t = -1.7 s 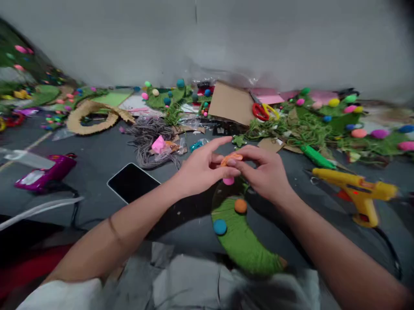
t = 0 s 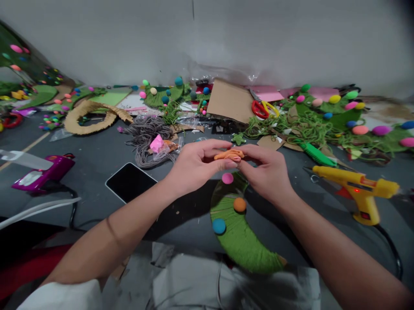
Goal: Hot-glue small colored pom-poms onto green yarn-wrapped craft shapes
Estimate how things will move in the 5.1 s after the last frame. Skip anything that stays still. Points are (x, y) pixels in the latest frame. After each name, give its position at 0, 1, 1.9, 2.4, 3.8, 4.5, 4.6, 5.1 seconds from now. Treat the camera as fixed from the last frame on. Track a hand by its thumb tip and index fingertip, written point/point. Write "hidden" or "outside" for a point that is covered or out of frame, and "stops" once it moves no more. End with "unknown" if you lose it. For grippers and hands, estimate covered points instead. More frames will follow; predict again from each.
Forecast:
orange modeling clay lump: (229, 156) (225, 158) (237, 144) (231, 153) (237, 145) (241, 142) (232, 152) (239, 146)
left hand: (239, 165)/(233, 148) (235, 158)/(223, 138) (229, 152)/(228, 144) (235, 162)/(230, 154) (232, 161)/(226, 141) (233, 162)/(225, 132) (237, 173)/(230, 134) (239, 172)/(228, 133)
right hand: (232, 159)/(226, 156) (230, 162)/(229, 160) (255, 142)/(254, 135) (240, 153)/(237, 147) (248, 141)/(250, 137) (251, 140)/(255, 127) (232, 155)/(235, 139) (246, 143)/(249, 132)

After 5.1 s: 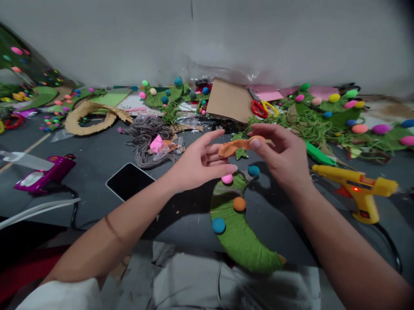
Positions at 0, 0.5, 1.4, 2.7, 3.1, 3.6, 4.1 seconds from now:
orange modeling clay lump: (238, 146) (235, 147) (231, 153) (262, 137) (263, 144) (259, 156) (255, 158)
clear packet of pink clay: (157, 144) (157, 144) (157, 144) (157, 144) (157, 144) (154, 145) (177, 133)
left hand: (238, 171)/(227, 132) (233, 162)/(224, 130) (234, 165)/(227, 136) (181, 108)/(235, 131) (176, 131)/(173, 110) (153, 155)/(159, 138) (181, 142)/(178, 131)
right hand: (245, 142)/(248, 131) (250, 137)/(252, 137) (230, 154)/(231, 152) (261, 135)/(260, 121) (260, 129)/(257, 131) (238, 154)/(236, 144) (233, 157)/(232, 149)

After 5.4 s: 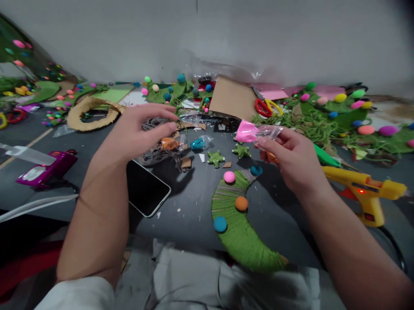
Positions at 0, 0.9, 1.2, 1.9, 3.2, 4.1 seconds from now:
orange modeling clay lump: (271, 157) (260, 164) (254, 165) (264, 157) (262, 160) (263, 160)
clear packet of pink clay: (252, 133) (229, 158) (228, 158) (229, 142) (230, 151) (231, 153)
left hand: (177, 126)/(178, 121) (227, 167)/(228, 157) (224, 163)/(227, 166) (229, 154)/(225, 143) (231, 162)/(229, 150) (225, 147)/(224, 143)
right hand: (257, 139)/(258, 138) (235, 163)/(231, 155) (230, 166)/(228, 161) (239, 156)/(250, 148) (234, 163)/(233, 144) (239, 164)/(245, 170)

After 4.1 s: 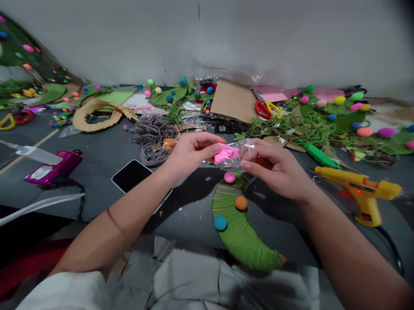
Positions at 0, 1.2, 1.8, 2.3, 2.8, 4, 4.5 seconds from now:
left hand: (226, 148)/(224, 144) (232, 156)/(232, 149) (227, 149)/(226, 143) (228, 151)/(225, 144) (230, 155)/(231, 141) (225, 148)/(225, 138) (232, 159)/(231, 151)
right hand: (239, 164)/(245, 170) (228, 166)/(255, 162) (229, 168)/(251, 171) (233, 166)/(238, 167) (244, 155)/(247, 157) (249, 156)/(241, 151) (235, 166)/(234, 153)

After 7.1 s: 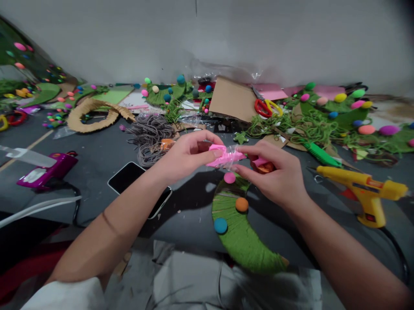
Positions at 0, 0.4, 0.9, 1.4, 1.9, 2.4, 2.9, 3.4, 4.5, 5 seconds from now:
orange modeling clay lump: (265, 168) (265, 170) (274, 162) (251, 159) (231, 155) (230, 160) (231, 160) (231, 156) (231, 159) (247, 139)
clear packet of pink clay: (224, 156) (225, 157) (189, 140) (182, 143) (172, 149) stops
left hand: (228, 153)/(223, 151) (228, 157)/(223, 150) (181, 137)/(187, 135) (215, 149)/(221, 135) (236, 164)/(240, 145) (234, 172)/(242, 154) (239, 177)/(240, 161) (235, 173)/(227, 154) (237, 169)/(237, 159) (237, 166)/(239, 145)
right hand: (232, 167)/(233, 152) (239, 161)/(240, 163) (263, 138)/(263, 143) (271, 129)/(249, 141) (245, 154)/(231, 147) (231, 168)/(234, 150) (236, 158)/(228, 151) (231, 162)/(231, 156) (231, 166)/(228, 154) (256, 142)/(261, 133)

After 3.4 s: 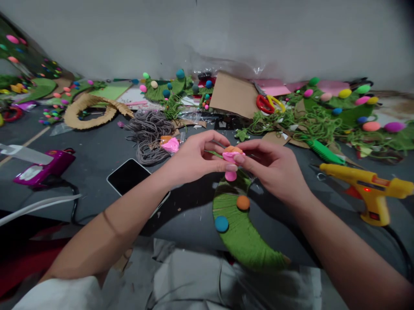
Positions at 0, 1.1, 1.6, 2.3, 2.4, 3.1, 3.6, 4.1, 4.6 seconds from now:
orange modeling clay lump: (233, 152) (233, 156) (249, 136) (236, 154) (236, 156) (238, 155) (249, 137) (240, 149) (234, 155)
left hand: (237, 171)/(228, 151) (238, 166)/(239, 157) (239, 163)/(241, 141) (243, 168)/(240, 153) (241, 161)/(237, 156) (243, 175)/(244, 153) (232, 153)/(230, 140) (239, 160)/(239, 154) (245, 171)/(241, 153)
right hand: (233, 159)/(232, 153) (233, 164)/(229, 151) (258, 138)/(264, 129) (237, 164)/(237, 137) (234, 162)/(233, 152) (231, 165)/(231, 150) (261, 138)/(268, 133) (241, 149)/(242, 146) (232, 160)/(230, 150)

